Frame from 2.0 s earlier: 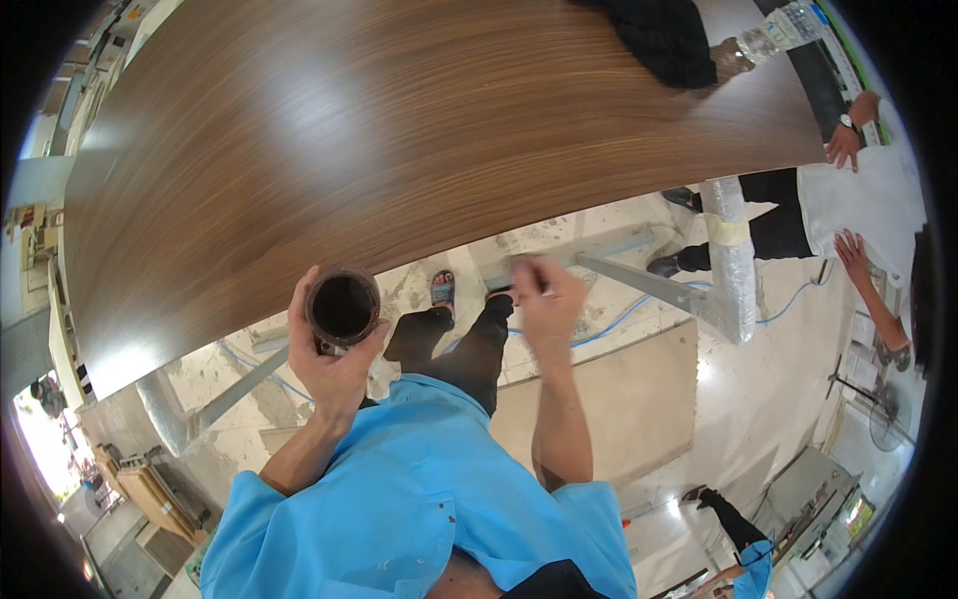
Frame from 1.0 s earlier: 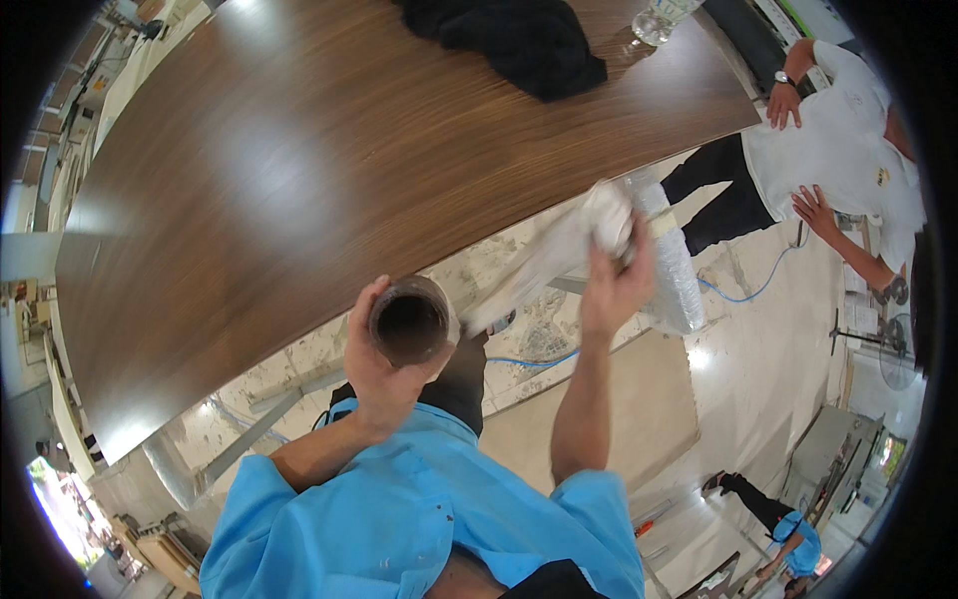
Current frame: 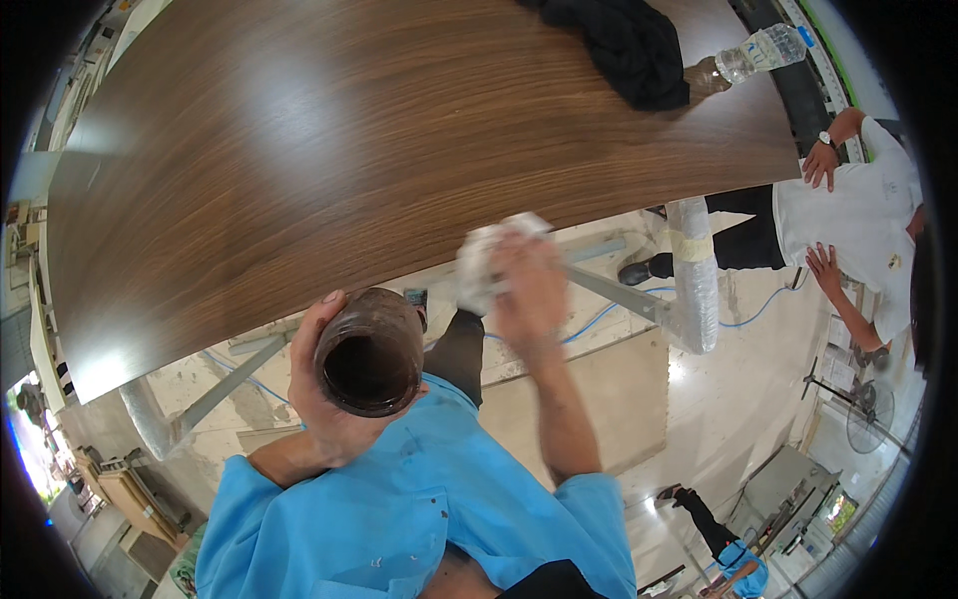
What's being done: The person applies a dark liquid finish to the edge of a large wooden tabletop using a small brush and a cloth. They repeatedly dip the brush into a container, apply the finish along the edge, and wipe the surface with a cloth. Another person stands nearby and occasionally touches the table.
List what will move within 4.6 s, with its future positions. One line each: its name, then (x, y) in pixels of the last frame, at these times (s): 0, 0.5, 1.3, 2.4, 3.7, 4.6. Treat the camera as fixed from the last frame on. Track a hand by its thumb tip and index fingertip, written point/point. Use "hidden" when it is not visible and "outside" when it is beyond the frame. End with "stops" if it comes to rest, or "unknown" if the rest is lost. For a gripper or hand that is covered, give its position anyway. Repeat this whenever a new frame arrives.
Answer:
jar of dark finish: (370, 353) (339, 341) (301, 327) (434, 210) (433, 224) (515, 206)
white cloth: (491, 258) (619, 205) (355, 362) (483, 273) (487, 281) (558, 269)
small thin brush: hidden hidden hidden (594, 185) (489, 225) (651, 187)
left hand: (425, 390)/(323, 298) (392, 370)/(292, 293) (363, 354)/(251, 287) (488, 243)/(400, 164) (487, 257)/(398, 177) (556, 239)/(481, 160)
right hand: (498, 277)/(499, 243) (613, 232)/(628, 191) (339, 383)/(355, 289) (586, 203)/(589, 194) (502, 241)/(509, 228) (643, 202)/(646, 198)

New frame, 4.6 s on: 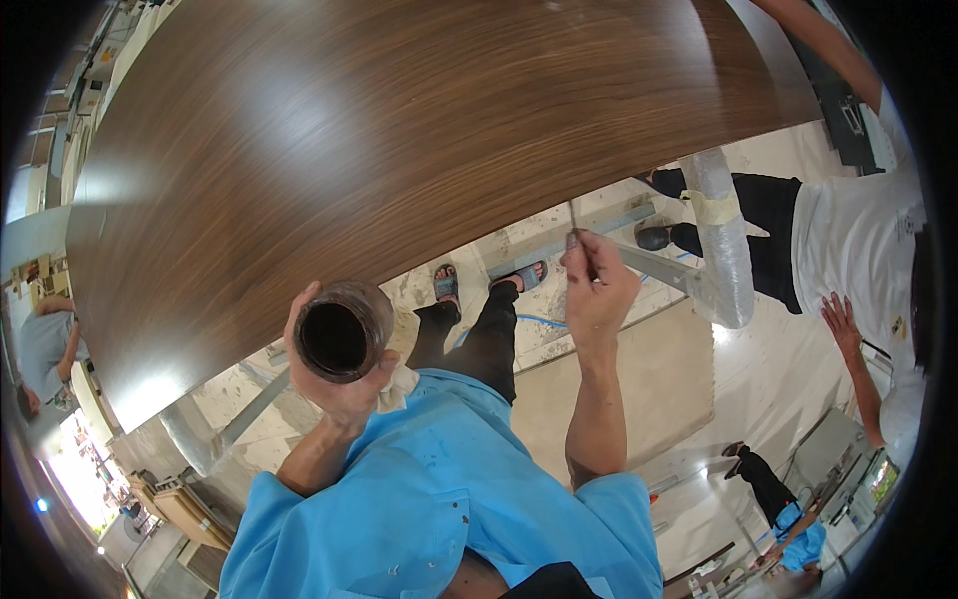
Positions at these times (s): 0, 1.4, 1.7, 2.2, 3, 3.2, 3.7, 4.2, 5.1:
jar of dark finish: (343, 331) (371, 326) (396, 313) (442, 289) (469, 275) (474, 273) (483, 271) (526, 305) (573, 304)
white cloth: (397, 386) (426, 382) (448, 369) (494, 353) (522, 342) (526, 340) (536, 340) (567, 369) (610, 360)
small thin brush: (573, 223) (516, 258) (643, 202) (671, 193) (635, 206) (606, 218) (674, 185) (707, 201) (674, 233)
left hand: (396, 352)/(305, 289) (428, 349)/(335, 282) (448, 332)/(357, 268) (498, 316)/(399, 247) (529, 304)/(426, 231) (533, 302)/(432, 229) (543, 301)/(438, 227) (576, 334)/(482, 259) (618, 331)/(535, 258)
right hand: (560, 248)/(566, 240) (523, 282)/(528, 274) (640, 220)/(643, 215) (672, 205)/(672, 205) (634, 221)/(639, 220) (610, 238)/(616, 238) (679, 203)/(678, 203) (704, 224)/(706, 223) (670, 246)/(677, 253)

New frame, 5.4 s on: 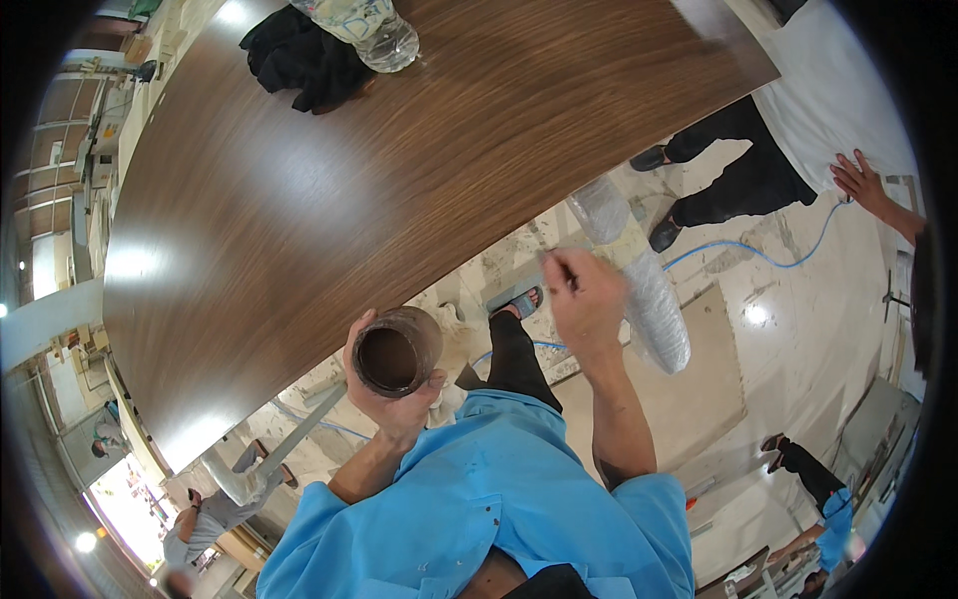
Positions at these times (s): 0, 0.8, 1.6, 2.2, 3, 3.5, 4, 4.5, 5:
jar of dark finish: (397, 352) (362, 368) (427, 373) (398, 416) (377, 455) (346, 503) (309, 516) (413, 466) (530, 380)
white cloth: (446, 401) (420, 409) (393, 429) (384, 268) (454, 242) (212, 404) (286, 481) (494, 486) hidden
small thin brush: (542, 244) hidden hidden hidden hidden hidden hidden (444, 433) (642, 327)
left hand: (445, 375)/(363, 316) (410, 377)/(326, 342) (464, 397)/(403, 355) (438, 408)/(363, 418) (398, 439)/(350, 463) (346, 487)/(337, 510) (315, 505)/(299, 523) (447, 459)/(380, 467) (564, 375)/(490, 373)
right hand: (548, 262)/(555, 266) (478, 303)/(482, 302) (488, 377)/(471, 360) (393, 295)/(359, 271) (447, 268)/(390, 256) (227, 439)/(217, 443) (314, 490)/(284, 497) (492, 468)/(437, 420) (661, 350)/(646, 341)

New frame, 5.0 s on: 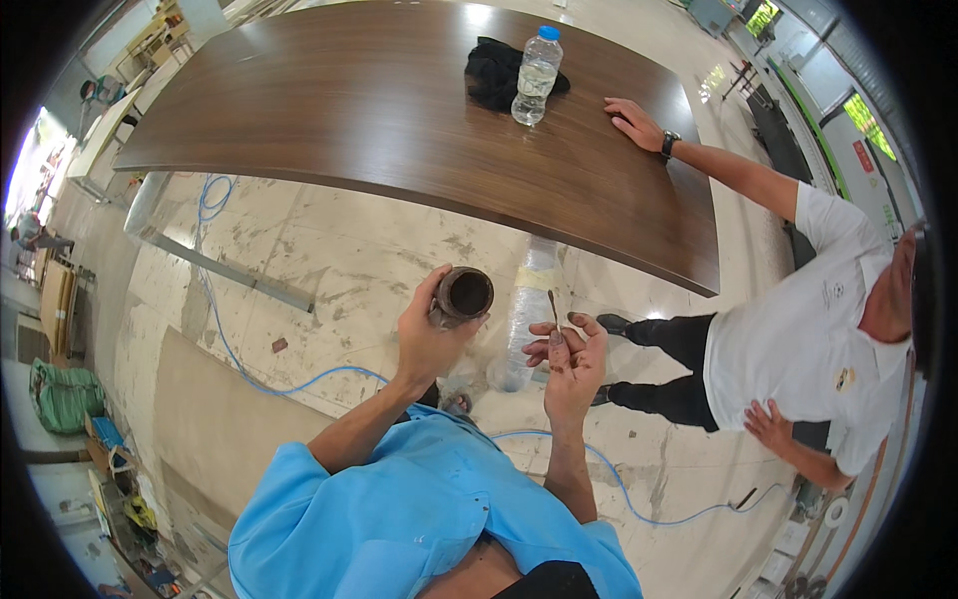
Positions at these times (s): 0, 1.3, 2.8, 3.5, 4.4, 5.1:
jar of dark finish: (461, 297) (475, 265) (453, 284) (448, 283) (441, 280) (442, 279)
small thin brush: (554, 310) hidden (567, 275) (543, 268) (521, 253) (552, 262)
left hand: (480, 317)/(449, 267) (489, 283)/(472, 238) (468, 303)/(446, 259) (465, 301)/(439, 260) (459, 296)/(432, 257) (461, 295)/(432, 257)
right hand: (555, 336)/(548, 327) (532, 311)/(534, 308) (565, 290)/(570, 285) (543, 284)/(549, 280) (521, 272)/(526, 269) (549, 276)/(554, 275)

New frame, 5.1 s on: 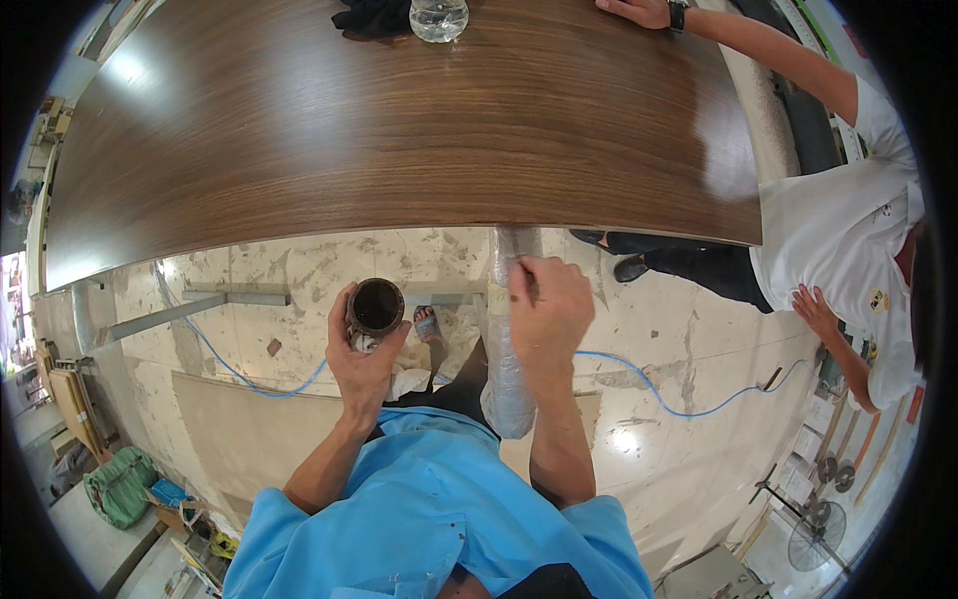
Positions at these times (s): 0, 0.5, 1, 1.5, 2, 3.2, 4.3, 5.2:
jar of dark finish: (374, 313) (372, 311) (351, 307) (340, 305) (347, 303) (386, 317) (413, 319) (410, 321)
white cloth: (409, 382) (408, 381) (390, 375) (378, 371) (385, 367) (429, 382) (459, 390) (458, 392)
small thin brush: (516, 246) (464, 251) (464, 239) (414, 232) (507, 230) (591, 249) (597, 251) (564, 260)
left hand: (405, 326)/(352, 285) (402, 326)/(348, 285) (382, 320)/(330, 282) (373, 315)/(318, 280) (376, 314)/(323, 278) (420, 331)/(362, 287) (451, 335)/(389, 287) (450, 337)/(386, 288)
right hand: (516, 267)/(522, 266) (466, 271)/(476, 274) (467, 257)/(470, 258) (424, 257)/(429, 257) (499, 252)/(503, 257) (575, 275)/(584, 277) (596, 274)/(598, 275) (562, 281)/(574, 287)

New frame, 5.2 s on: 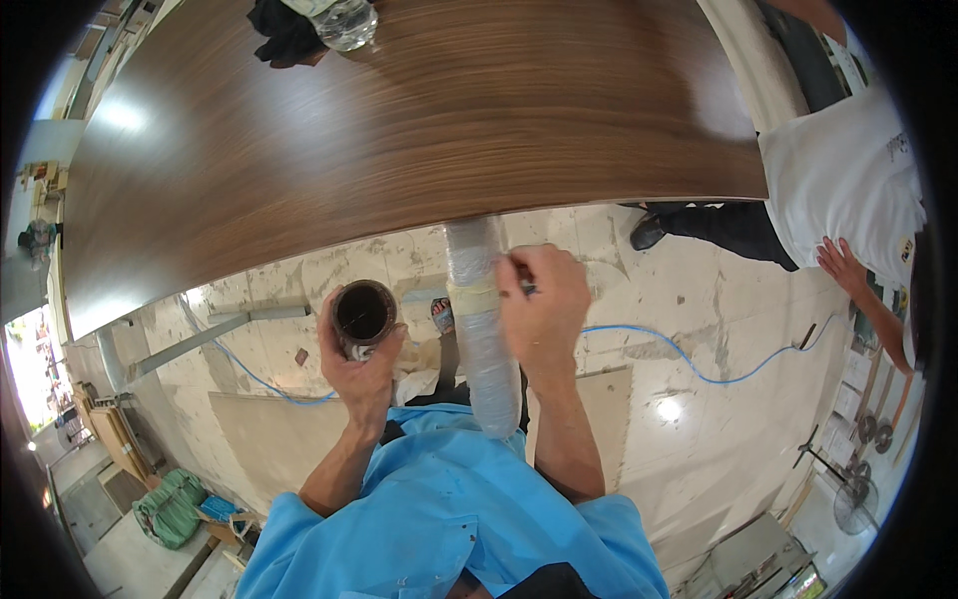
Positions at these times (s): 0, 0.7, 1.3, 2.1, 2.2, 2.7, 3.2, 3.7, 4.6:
jar of dark finish: (362, 317) (339, 329) (338, 328) (335, 332) (333, 327) (337, 325) (333, 331) (331, 336) (360, 332)
white cloth: (415, 380) (391, 388) (391, 386) (386, 390) (387, 383) (390, 385) (388, 388) (392, 386) (417, 393)
small thin brush: (498, 238) (504, 235) (479, 238) (454, 239) (390, 247) (438, 237) (442, 236) (382, 254) (580, 237)
left hand: (401, 329)/(338, 290) (376, 336)/(316, 305) (374, 334)/(313, 304) (367, 340)/(306, 310) (370, 337)/(308, 308) (369, 332)/(308, 305) (369, 338)/(307, 311) (368, 341)/(306, 314) (398, 342)/(334, 304)
right hand: (501, 260)/(513, 264) (495, 254)/(504, 257) (481, 260)/(490, 263) (429, 267)/(444, 272) (397, 268)/(412, 271) (424, 262)/(438, 265) (443, 258)/(456, 265) (396, 280)/(408, 281) (570, 263)/(573, 266)

